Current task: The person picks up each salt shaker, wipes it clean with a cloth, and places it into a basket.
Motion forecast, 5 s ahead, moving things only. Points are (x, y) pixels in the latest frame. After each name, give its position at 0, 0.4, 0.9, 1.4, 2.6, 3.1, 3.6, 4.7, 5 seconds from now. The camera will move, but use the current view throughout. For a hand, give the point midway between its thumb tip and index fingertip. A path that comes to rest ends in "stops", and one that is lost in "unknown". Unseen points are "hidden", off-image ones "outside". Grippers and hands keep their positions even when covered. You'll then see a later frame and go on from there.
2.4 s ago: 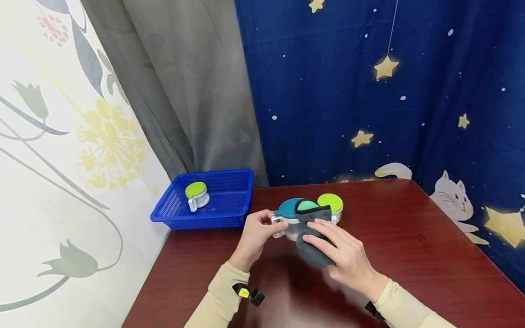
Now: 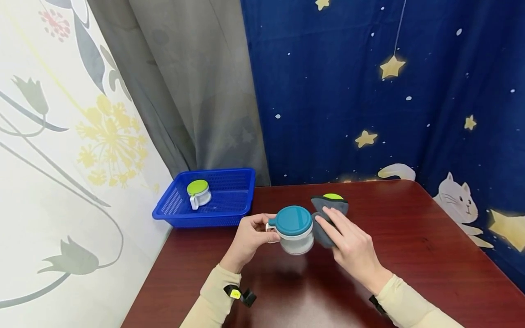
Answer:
teal-lidded salt shaker: (294, 229) (301, 236) (307, 244) (309, 248) (310, 257) (300, 238) (292, 221) (295, 220) (290, 221)
dark gray cloth: (327, 220) (329, 215) (327, 207) (323, 210) (307, 215) (320, 220) (321, 227) (323, 204) (312, 211)
left hand: (272, 235) (276, 241) (283, 248) (285, 250) (286, 255) (277, 242) (273, 228) (285, 230) (285, 233)
right hand: (322, 227) (329, 223) (326, 215) (321, 221) (305, 225) (319, 231) (322, 232) (322, 212) (304, 223)

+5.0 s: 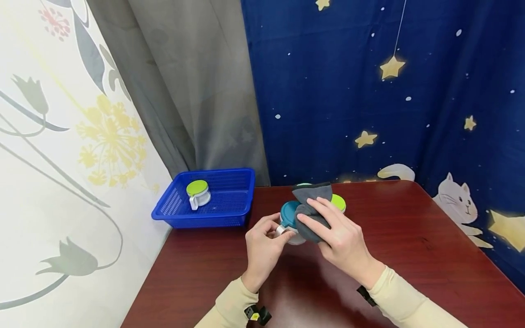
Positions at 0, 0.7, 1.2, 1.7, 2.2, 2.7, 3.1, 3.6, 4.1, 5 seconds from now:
teal-lidded salt shaker: (290, 221) (299, 228) (300, 243) (302, 231) (303, 240) (303, 249) (301, 233) (306, 240) (305, 252) (298, 232)
dark gray cloth: (313, 211) (321, 202) (304, 214) (319, 204) (308, 212) (302, 217) (320, 202) (314, 207) (301, 218) (313, 208)
left hand: (286, 234) (287, 239) (294, 242) (290, 244) (293, 246) (294, 247) (289, 246) (294, 249) (300, 247) (288, 240)
right hand: (304, 224) (316, 213) (300, 227) (315, 214) (305, 222) (301, 226) (316, 211) (311, 217) (295, 230) (312, 218)

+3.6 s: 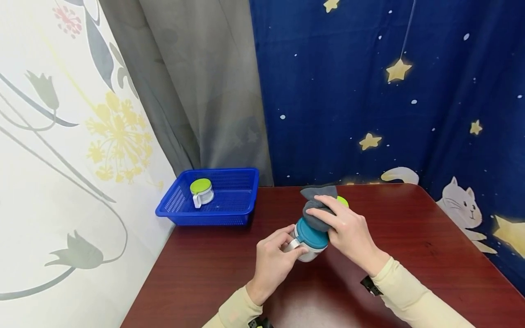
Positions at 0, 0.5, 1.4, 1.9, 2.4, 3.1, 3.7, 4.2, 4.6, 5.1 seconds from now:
teal-lidded salt shaker: (309, 240) (309, 251) (303, 232) (291, 214) (262, 179) (234, 165) (220, 175) (224, 182) (224, 187) (224, 190)
dark gray cloth: (318, 208) (306, 218) (318, 208) (320, 212) (325, 215) (326, 222) (326, 230) (326, 233) (322, 236) (321, 240)
left hand: (298, 249) (304, 247) (292, 240) (279, 220) (248, 185) (221, 168) (208, 177) (213, 183) (213, 187) (212, 192)
right hand: (315, 217) (299, 229) (316, 219) (320, 223) (327, 226) (329, 231) (327, 240) (327, 243) (323, 246) (321, 250)

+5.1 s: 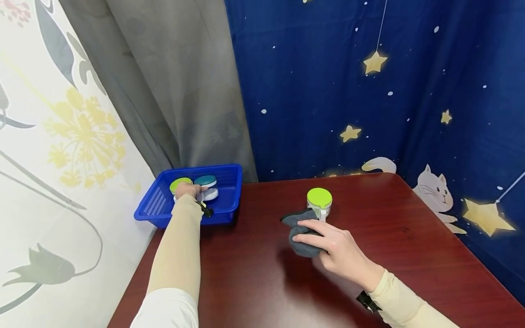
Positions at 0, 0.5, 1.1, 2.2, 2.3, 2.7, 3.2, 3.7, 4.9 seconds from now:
dark gray cloth: (304, 233) (306, 235) (307, 233) (325, 229) (327, 229) (335, 227) (344, 230) (347, 230) (331, 209)
left hand: (195, 191) (196, 194) (209, 176) (292, 195) (296, 198) (310, 210) (321, 216) (319, 218) (306, 217)
right hand: (305, 243) (307, 245) (308, 242) (324, 239) (326, 238) (336, 236) (343, 238) (347, 239) (321, 218)

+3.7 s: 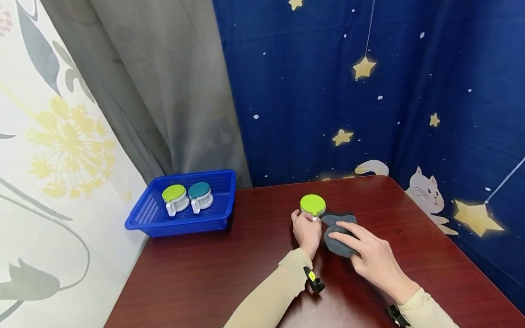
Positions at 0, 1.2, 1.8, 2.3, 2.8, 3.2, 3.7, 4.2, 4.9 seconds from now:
green-lidded salt shaker: (313, 208) (304, 214) (292, 210) (289, 216) (289, 219) (288, 212) (286, 216) (289, 227) (286, 216)
dark gray cloth: (340, 234) (323, 213) (311, 224) (312, 218) (310, 220) (311, 226) (310, 231) (312, 219) (312, 226)
left hand: (313, 222) (299, 222) (285, 217) (284, 224) (284, 229) (279, 222) (275, 224) (278, 232) (272, 223)
right hand: (340, 243) (314, 222) (304, 241) (308, 227) (299, 224) (300, 233) (301, 235) (304, 219) (303, 229)

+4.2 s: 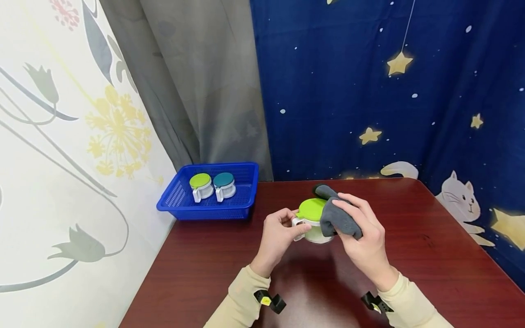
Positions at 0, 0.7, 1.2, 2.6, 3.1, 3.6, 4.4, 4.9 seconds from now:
green-lidded salt shaker: (313, 220) (311, 210) (309, 211) (308, 215) (311, 219) (312, 224) (311, 229) (319, 240)
dark gray cloth: (337, 214) (336, 221) (334, 227) (338, 224) (337, 229) (343, 217) (337, 220) (335, 209)
left hand: (300, 225) (295, 216) (292, 215) (288, 217) (290, 220) (289, 226) (286, 228) (295, 238)
right hand: (329, 214) (326, 224) (326, 229) (332, 225) (331, 227) (336, 214) (330, 221) (333, 214)

